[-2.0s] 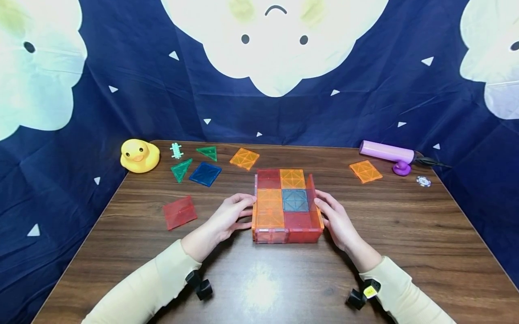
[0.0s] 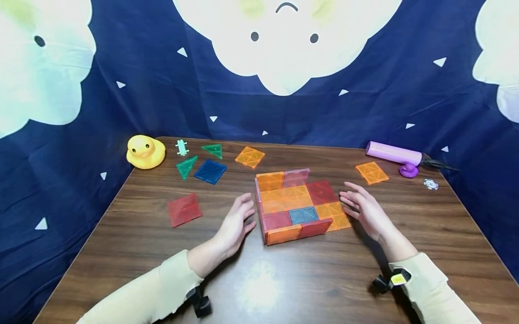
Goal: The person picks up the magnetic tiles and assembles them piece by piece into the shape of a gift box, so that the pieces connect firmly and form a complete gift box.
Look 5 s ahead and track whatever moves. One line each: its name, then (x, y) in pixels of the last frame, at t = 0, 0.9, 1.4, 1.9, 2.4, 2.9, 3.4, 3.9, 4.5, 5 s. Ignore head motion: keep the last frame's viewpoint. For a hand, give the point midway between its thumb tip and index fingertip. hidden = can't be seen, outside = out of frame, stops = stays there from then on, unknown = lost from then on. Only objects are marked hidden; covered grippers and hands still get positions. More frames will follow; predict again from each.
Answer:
orange square tile: (372, 173) (372, 173) (372, 173) (372, 173) (372, 173) (370, 169) (369, 171) (350, 161) (294, 177) (281, 185)
left hand: (246, 199) (256, 201) (258, 201) (261, 202) (260, 203) (260, 198) stops
right hand: (342, 187) (332, 191) (321, 189) (322, 192) (322, 191) (362, 168) (363, 174) (345, 164) (288, 183) (276, 192)

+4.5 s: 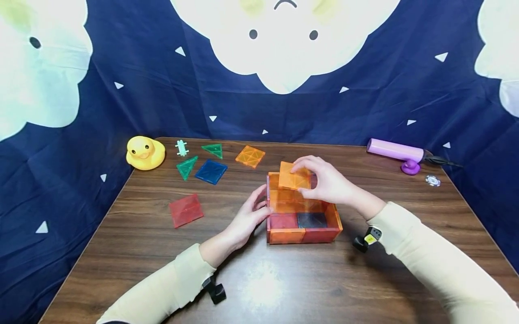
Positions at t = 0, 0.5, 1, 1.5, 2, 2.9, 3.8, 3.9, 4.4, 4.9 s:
orange square tile: (294, 176) (282, 185) (282, 185) (289, 182) stops
red square tile: (187, 210) (187, 210) (187, 210) (187, 210) (187, 210) (193, 210) (300, 187) (311, 186) (323, 188) (323, 188)
left hand: (263, 197) (263, 196) (263, 196) (263, 196) (256, 197) (190, 209) (300, 189) (310, 188) (323, 188) (321, 188)
right hand: (289, 183) (277, 192) (277, 191) (313, 167) (322, 186) stops

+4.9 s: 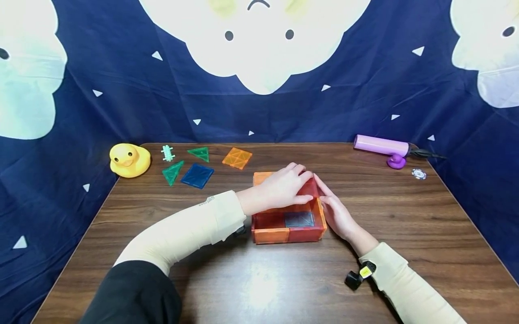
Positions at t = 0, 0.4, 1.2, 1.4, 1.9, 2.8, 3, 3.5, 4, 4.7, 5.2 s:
blue square tile: (197, 176) (197, 176) (203, 174) (203, 173) (212, 166) (267, 211) (268, 211) (262, 208) stops
orange square tile: (237, 158) (237, 158) (237, 158) (237, 158) (237, 158) (237, 158) (237, 158) (237, 158) (239, 157) (240, 148) (264, 157)
left hand: (306, 187) (284, 162) (199, 171) (197, 175) (211, 169) (270, 223) (271, 224) (253, 182) (239, 160) (237, 153) (258, 163)

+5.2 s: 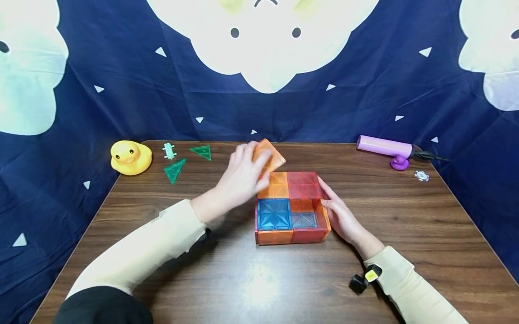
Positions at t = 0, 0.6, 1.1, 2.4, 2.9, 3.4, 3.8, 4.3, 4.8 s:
orange square tile: (275, 185) (275, 185) (275, 185) (280, 177) (286, 178) (287, 177) (304, 183) stops
red square tile: (304, 185) (304, 185) (304, 185) (307, 192) (304, 202) (304, 202) (309, 211) stops
blue square tile: (274, 214) (274, 214) (274, 214) (263, 199) (259, 190) (260, 187) (272, 184) (280, 182) (280, 182)
orange square tile: (268, 157) (313, 214) (313, 214) (293, 217) (275, 217) stops
left hand: (262, 163) (308, 223) (308, 221) (240, 206) (229, 200) (249, 217) (254, 209) (220, 179) (169, 164)
right hand: (311, 189) (313, 188) (313, 188) (323, 194) (316, 188) (292, 172) (308, 183) stops

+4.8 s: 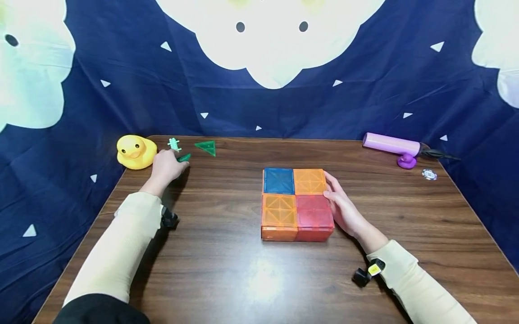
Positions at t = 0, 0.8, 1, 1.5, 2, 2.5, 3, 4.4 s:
green triangle tile: (183, 159) (211, 160) (241, 167) (282, 191) stops
left hand: (173, 160) (201, 157) (232, 164) (274, 189) (277, 189) (276, 187) (276, 187) (202, 143)

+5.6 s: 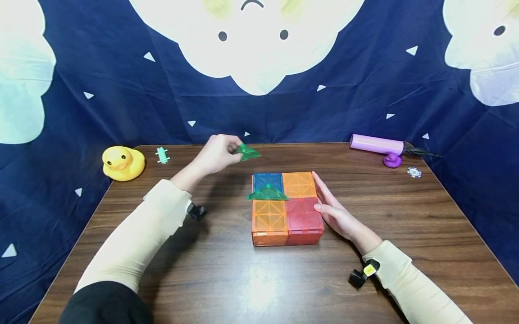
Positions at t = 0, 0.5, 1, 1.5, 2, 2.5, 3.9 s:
green triangle tile: (247, 152) (299, 173) (305, 192) (303, 193) stops
left hand: (234, 153) (288, 173) (297, 193) (294, 195) (294, 195) (294, 195) (239, 213)
right hand: (306, 189) (307, 189) (307, 188) (306, 189) (307, 189) (307, 188) (309, 215)

